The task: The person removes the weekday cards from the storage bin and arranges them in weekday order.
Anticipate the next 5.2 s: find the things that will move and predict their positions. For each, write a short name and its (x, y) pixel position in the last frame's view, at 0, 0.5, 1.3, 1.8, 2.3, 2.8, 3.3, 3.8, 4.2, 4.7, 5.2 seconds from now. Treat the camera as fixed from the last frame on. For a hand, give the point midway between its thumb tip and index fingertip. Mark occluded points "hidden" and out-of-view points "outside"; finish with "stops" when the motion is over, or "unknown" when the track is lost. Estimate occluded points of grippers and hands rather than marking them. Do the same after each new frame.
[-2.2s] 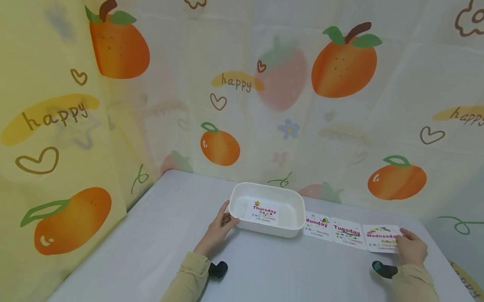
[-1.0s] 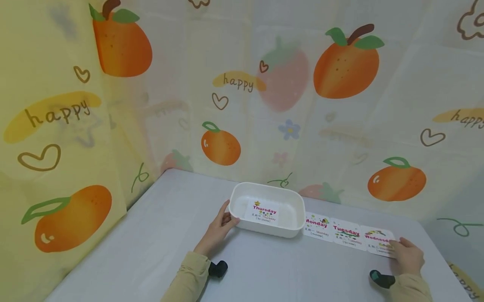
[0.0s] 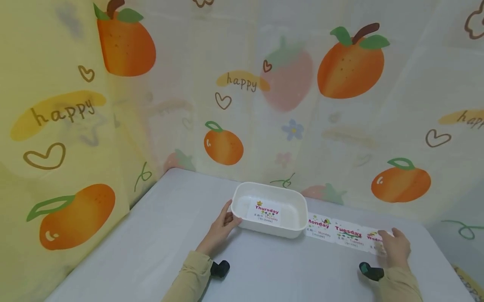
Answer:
Thursday card: (266, 212) (266, 212) (266, 212) (266, 212) (266, 212) (266, 212) (266, 212) (268, 211) (270, 210) (271, 208) (277, 206)
right hand: (383, 228) (364, 207) (298, 194) (276, 197) (271, 200) (272, 205) (271, 208) (271, 211) (273, 209) (278, 203) (282, 198)

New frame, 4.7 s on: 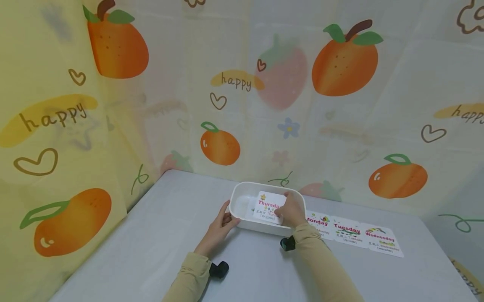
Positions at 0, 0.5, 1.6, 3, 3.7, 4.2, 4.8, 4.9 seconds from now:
Thursday card: (269, 207) (275, 205) (287, 216) (321, 256) stops
right hand: (276, 203) (280, 197) (294, 208) (327, 243) stops

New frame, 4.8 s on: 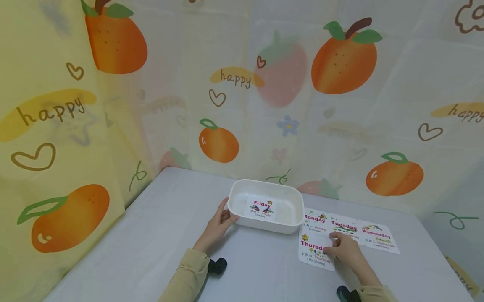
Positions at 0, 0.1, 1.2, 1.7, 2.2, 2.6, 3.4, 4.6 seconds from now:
right hand: (322, 242) (323, 242) (319, 209) (289, 199) (270, 198) (266, 200) (266, 204) (266, 207)

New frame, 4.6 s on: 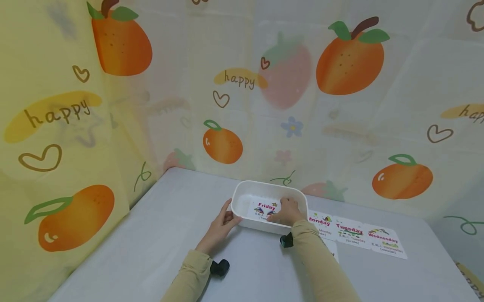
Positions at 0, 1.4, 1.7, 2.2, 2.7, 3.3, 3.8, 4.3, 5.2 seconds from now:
Friday card: (265, 211) (274, 203) (274, 202) (277, 203) (285, 203) (328, 231) (350, 255) (359, 263) (359, 263)
right hand: (270, 209) (280, 199) (282, 196) (282, 194) (295, 196) (338, 220) (358, 244) (367, 252) (366, 255)

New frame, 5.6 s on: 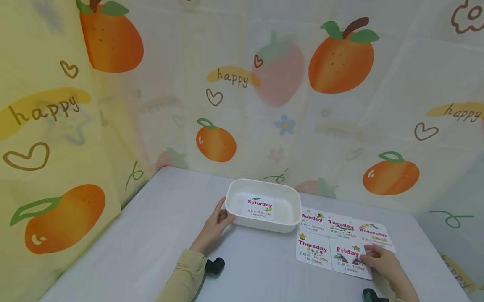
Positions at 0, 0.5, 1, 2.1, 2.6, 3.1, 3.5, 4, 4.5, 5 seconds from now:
right hand: (356, 250) (357, 250) (353, 239) (298, 206) (272, 200) (263, 199) (264, 204) stops

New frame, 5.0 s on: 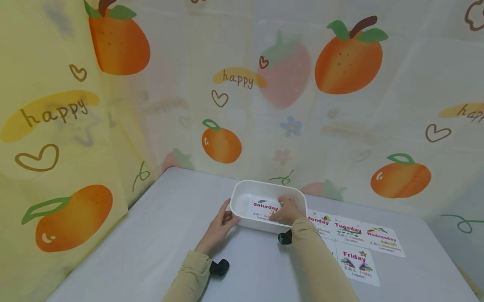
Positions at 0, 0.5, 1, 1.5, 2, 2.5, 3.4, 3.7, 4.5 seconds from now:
Saturday card: (265, 209) (266, 209) (267, 208) (269, 207) (275, 203) (289, 205) (344, 242) (361, 254) (391, 269)
right hand: (269, 209) (270, 210) (272, 206) (276, 200) (281, 196) (298, 200) (355, 235) (372, 246) (403, 261)

